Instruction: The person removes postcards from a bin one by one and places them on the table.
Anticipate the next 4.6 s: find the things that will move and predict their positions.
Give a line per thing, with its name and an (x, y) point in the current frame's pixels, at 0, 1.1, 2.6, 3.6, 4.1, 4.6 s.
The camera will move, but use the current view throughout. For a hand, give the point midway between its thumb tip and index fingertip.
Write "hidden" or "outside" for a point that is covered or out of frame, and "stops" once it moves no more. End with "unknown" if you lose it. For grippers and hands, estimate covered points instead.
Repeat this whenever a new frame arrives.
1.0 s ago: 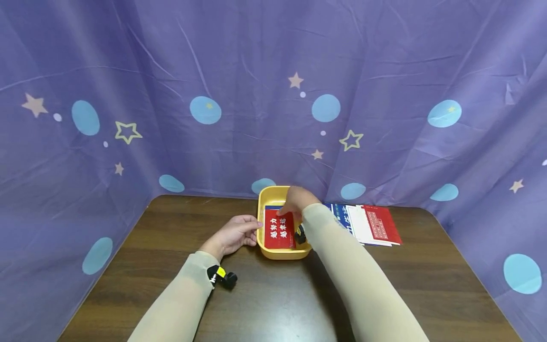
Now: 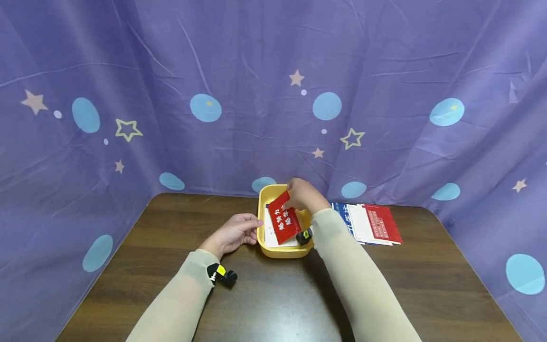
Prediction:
red postcard with large white characters: (284, 218) (336, 193) (388, 218) (383, 220) stops
right hand: (280, 200) (338, 179) (393, 207) (378, 215) (378, 217) (370, 198)

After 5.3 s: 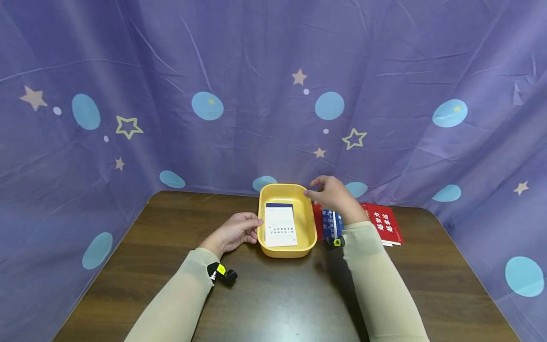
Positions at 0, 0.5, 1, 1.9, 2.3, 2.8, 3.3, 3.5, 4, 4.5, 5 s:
white postcard with small dark text: (280, 226) (280, 226) (279, 227) (286, 218) (300, 208) (323, 200) (362, 195) (376, 197) (387, 213) (386, 218) (385, 220)
right hand: (302, 190) (278, 205) (273, 216) (285, 202) (295, 191) (322, 186) (362, 181) (378, 183) (393, 202) (391, 204) (381, 213)

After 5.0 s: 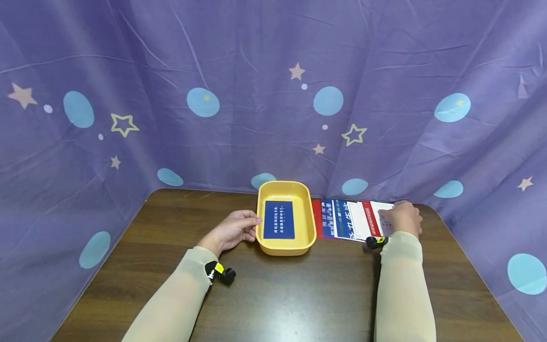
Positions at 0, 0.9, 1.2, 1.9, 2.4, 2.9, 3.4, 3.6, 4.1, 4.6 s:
blue postcard with white text: (279, 219) (279, 219) (279, 219) (279, 219) (279, 219) (269, 224) (276, 217) (280, 212) (295, 198) (331, 192)
right hand: (382, 211) (357, 187) (331, 185) (286, 194) (273, 204) (269, 214) (279, 205) (280, 201) (295, 188) (328, 182)

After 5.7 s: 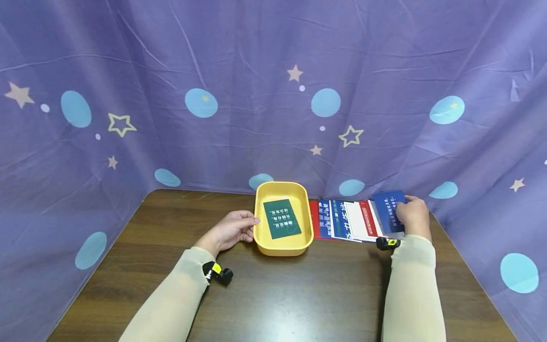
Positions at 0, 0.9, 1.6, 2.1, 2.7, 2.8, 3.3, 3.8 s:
right hand: (398, 201) (387, 215) (385, 214) (354, 192) (300, 189) (289, 192) (270, 205) (270, 213)

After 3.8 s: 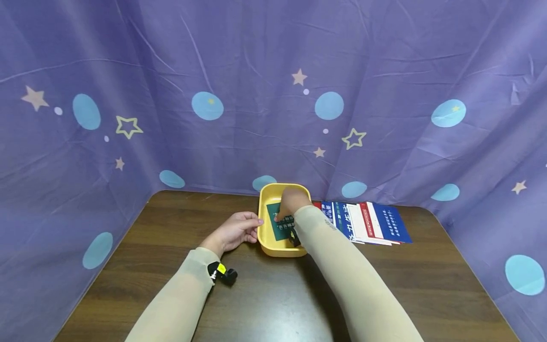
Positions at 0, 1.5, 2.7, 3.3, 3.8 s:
green postcard with white text: (282, 222) (319, 200) (374, 196) (396, 215) (396, 217)
right hand: (274, 214) (312, 185) (374, 183) (401, 203) (402, 208)

